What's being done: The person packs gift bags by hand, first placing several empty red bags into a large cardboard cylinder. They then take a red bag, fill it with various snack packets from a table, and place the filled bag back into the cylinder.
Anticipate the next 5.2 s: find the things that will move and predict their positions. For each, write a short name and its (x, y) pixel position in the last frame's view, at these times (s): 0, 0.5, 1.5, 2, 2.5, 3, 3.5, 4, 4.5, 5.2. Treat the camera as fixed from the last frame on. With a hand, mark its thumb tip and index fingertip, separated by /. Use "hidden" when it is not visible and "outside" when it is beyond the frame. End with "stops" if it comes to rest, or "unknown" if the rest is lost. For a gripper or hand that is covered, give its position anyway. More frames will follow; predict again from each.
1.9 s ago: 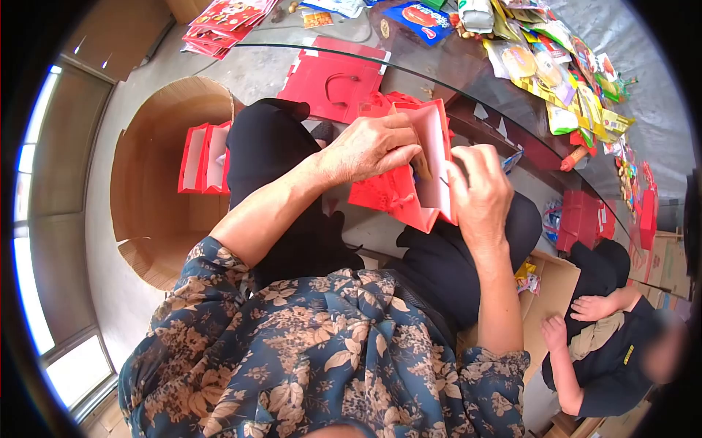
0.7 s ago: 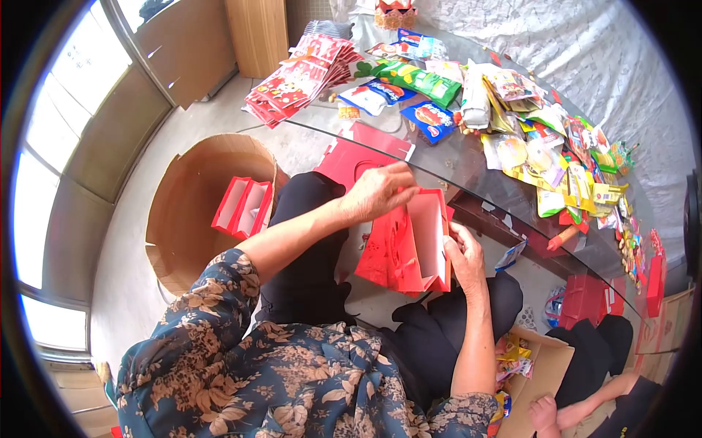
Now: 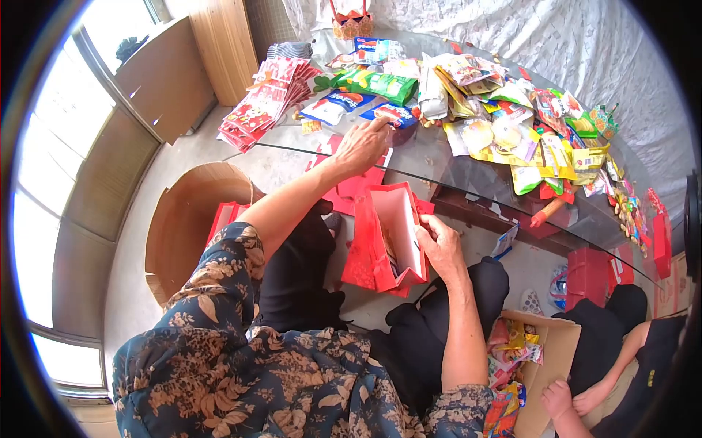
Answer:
blue snack packet with red logo: (393, 114) (389, 113) (397, 242) (378, 245) stops
left hand: (385, 146)/(389, 128) (369, 129)/(377, 100) (385, 244)/(387, 237) (356, 206)/(357, 205) (367, 233)/(368, 226) (352, 198)/(351, 218) (183, 292)/(214, 282) (202, 334)/(201, 337) (195, 383)/(201, 359) (201, 392)/(191, 360)

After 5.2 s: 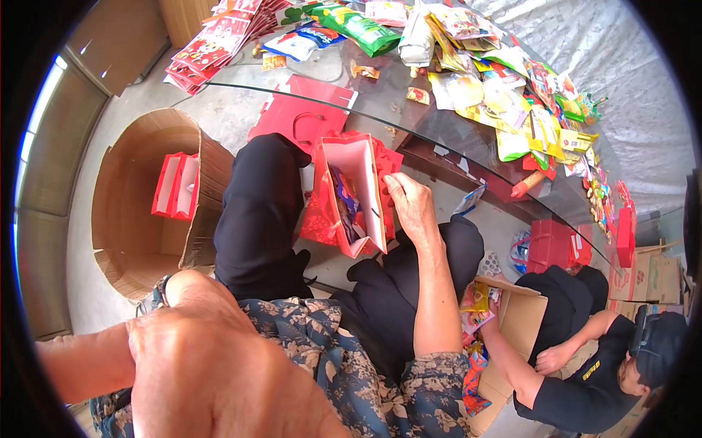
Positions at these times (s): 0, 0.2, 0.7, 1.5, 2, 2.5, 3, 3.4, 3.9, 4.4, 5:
red paper gift bag with white lining: (347, 196) (347, 196) (357, 152) (346, 193) (345, 183) (128, 118) (98, 184) (131, 175) (149, 181) (149, 187) (149, 187)
blue snack packet with red logo: (348, 200) (348, 199) hidden hidden (329, 172) (200, 166) (148, 168) (126, 170) hidden hidden hidden
left hand: outside outside/(174, 430) (228, 90)/(249, 235) (359, 271)/(357, 248) (327, 205)/(330, 196) unknown
right hand: (387, 178)/(390, 182) (387, 179)/(390, 182) (384, 179)/(386, 185) (388, 177)/(387, 182) (394, 180)/(393, 185) (394, 181)/(390, 184) (383, 183)/(382, 188) (374, 184)/(377, 191) (373, 190)/(375, 196) (365, 187)/(368, 192) (380, 196)/(383, 201)

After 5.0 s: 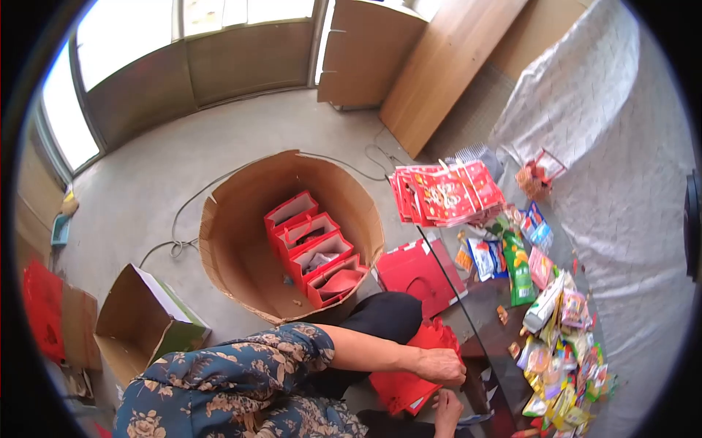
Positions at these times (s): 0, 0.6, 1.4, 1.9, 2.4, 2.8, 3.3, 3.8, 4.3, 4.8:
red paper gift bag with heart pattern: (411, 378) (411, 378) (420, 368) (422, 370) (433, 378) (450, 366) (448, 376) (461, 380) (452, 378) (467, 375)
left hand: (449, 385)/(451, 379) (439, 379)/(444, 375) (417, 356)/(415, 342) (423, 353)/(421, 343) (432, 341)/(424, 340) (438, 333)/(435, 328) (446, 323)/(436, 345) (454, 355)/(444, 348) (435, 349)/(438, 345) (448, 341)/(464, 334)
right hand: (443, 391)/(439, 393) (451, 389)/(455, 385) (417, 386)/(426, 383) (428, 383)/(430, 381) (448, 384)/(447, 380) (453, 382)/(456, 375) (446, 394)/(454, 380) (463, 393)/(464, 389) (462, 391)/(461, 390) (477, 413)/(478, 401)

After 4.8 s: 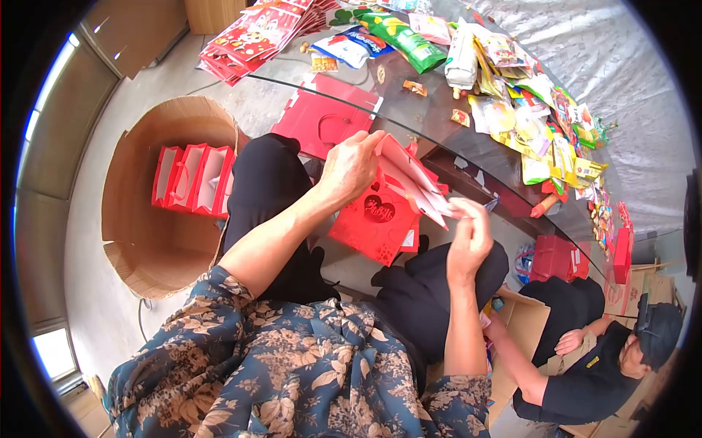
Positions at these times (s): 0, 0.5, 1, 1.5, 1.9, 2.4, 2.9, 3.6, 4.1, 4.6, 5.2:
red paper gift bag with heart pattern: (411, 178) (408, 178) (418, 196) (421, 209) (415, 199) (429, 200) (444, 199) (445, 199) (445, 201) (436, 212) (436, 206)
large yellow checkered snack packet: (531, 130) (531, 130) (531, 130) (531, 130) (531, 130) (531, 130) (531, 130) (540, 125) (556, 138) (492, 173) (436, 198)
left hand: (369, 154)/(381, 134) (367, 152)/(376, 132) (380, 178)/(401, 159) (382, 182)/(397, 164) (384, 178)/(392, 156) (404, 204)/(400, 191) (408, 201)/(409, 191) (416, 201)/(414, 190) (414, 202)/(412, 192) (412, 202)/(409, 192) (408, 209)/(416, 204)
right hand: (467, 215)/(458, 200) (379, 246)/(376, 230) (417, 195)/(411, 183) (412, 214)/(411, 209) (410, 215)/(411, 203) (462, 199)/(454, 195) (528, 154)/(520, 154) (542, 134)/(537, 138) (570, 159)/(563, 157) (512, 193)/(506, 195) (471, 208)/(472, 200)

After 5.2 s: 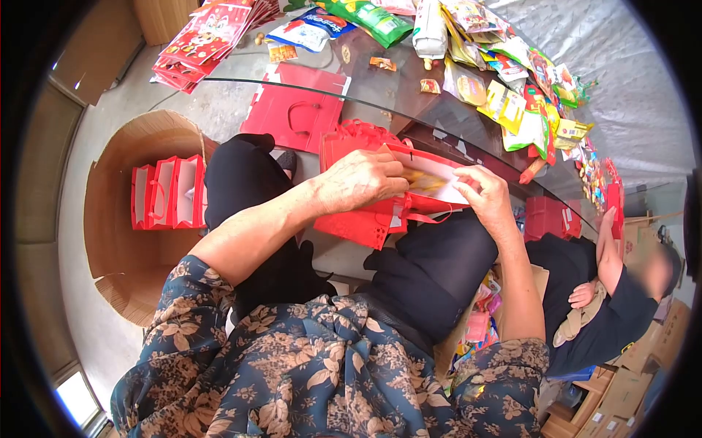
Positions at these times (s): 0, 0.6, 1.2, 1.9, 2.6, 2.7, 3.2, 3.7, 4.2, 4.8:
red paper gift bag with heart pattern: (420, 186) (429, 188) (427, 190) (409, 202) (418, 202) (422, 201) (423, 194) (422, 189) (420, 203) (420, 197)
yellow snack pouch with white label: (502, 106) (502, 106) (510, 107) (481, 196) (404, 197) (406, 196) (405, 192) (405, 188) hidden hidden
clear purple-edged packet with round cake: (466, 85) (466, 85) (466, 85) (466, 85) (466, 85) (466, 85) (463, 86) (465, 80) (433, 176) (413, 192)
left hand: (391, 194)/(399, 187) (391, 206)/(387, 194) (387, 208)/(386, 198) (379, 220)/(372, 213) (374, 222)/(373, 214) (374, 221)/(373, 214) (380, 216)/(375, 207) (381, 212)/(372, 202) (381, 217)/(376, 206) (383, 218)/(375, 210)
right hand: (457, 184)/(458, 175) (490, 161)/(489, 150) (513, 121)/(516, 113) (520, 198)/(515, 188) (452, 187)/(442, 187) (470, 171)/(459, 171) (468, 109)/(485, 95) (470, 98)/(474, 88) (459, 194)/(458, 178) (457, 165)/(457, 149)

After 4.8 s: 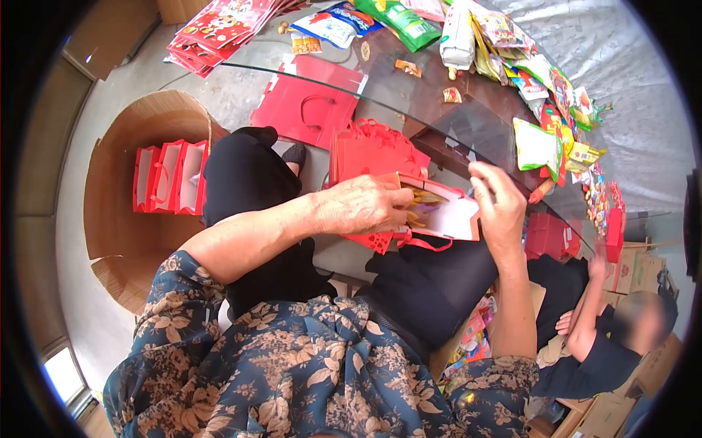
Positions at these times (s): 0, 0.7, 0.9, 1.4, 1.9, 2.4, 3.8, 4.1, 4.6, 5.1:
red paper gift bag with heart pattern: (435, 210) (433, 205) (433, 202) (433, 199) (435, 197) (438, 200) (427, 205) (434, 217) (427, 204) (417, 200)
small orange snack packet: (408, 68) (408, 68) (408, 68) (408, 68) (408, 68) (405, 67) (417, 205) hidden hidden hidden
small tan peanut-shaped snack: (452, 73) (452, 73) (453, 78) (454, 79) (456, 79) (433, 73) hidden hidden hidden hidden
left hand: (396, 228)/(389, 218) (397, 222)/(392, 213) (397, 218)/(391, 211) (397, 216)/(403, 205) (397, 215)/(402, 205) (405, 218)/(413, 206) (396, 223)/(395, 212) (391, 242)/(391, 227) (404, 232)/(400, 217) (403, 226)/(417, 211)
right hand: (475, 182)/(476, 166) (429, 75)/(455, 63) (433, 76)/(453, 64) (447, 65)/(461, 58) (465, 66)/(473, 61) (411, 73)/(427, 55) (452, 182)/(454, 178) (472, 189)/(473, 185) (445, 153)/(440, 141) (311, 61)/(304, 50)

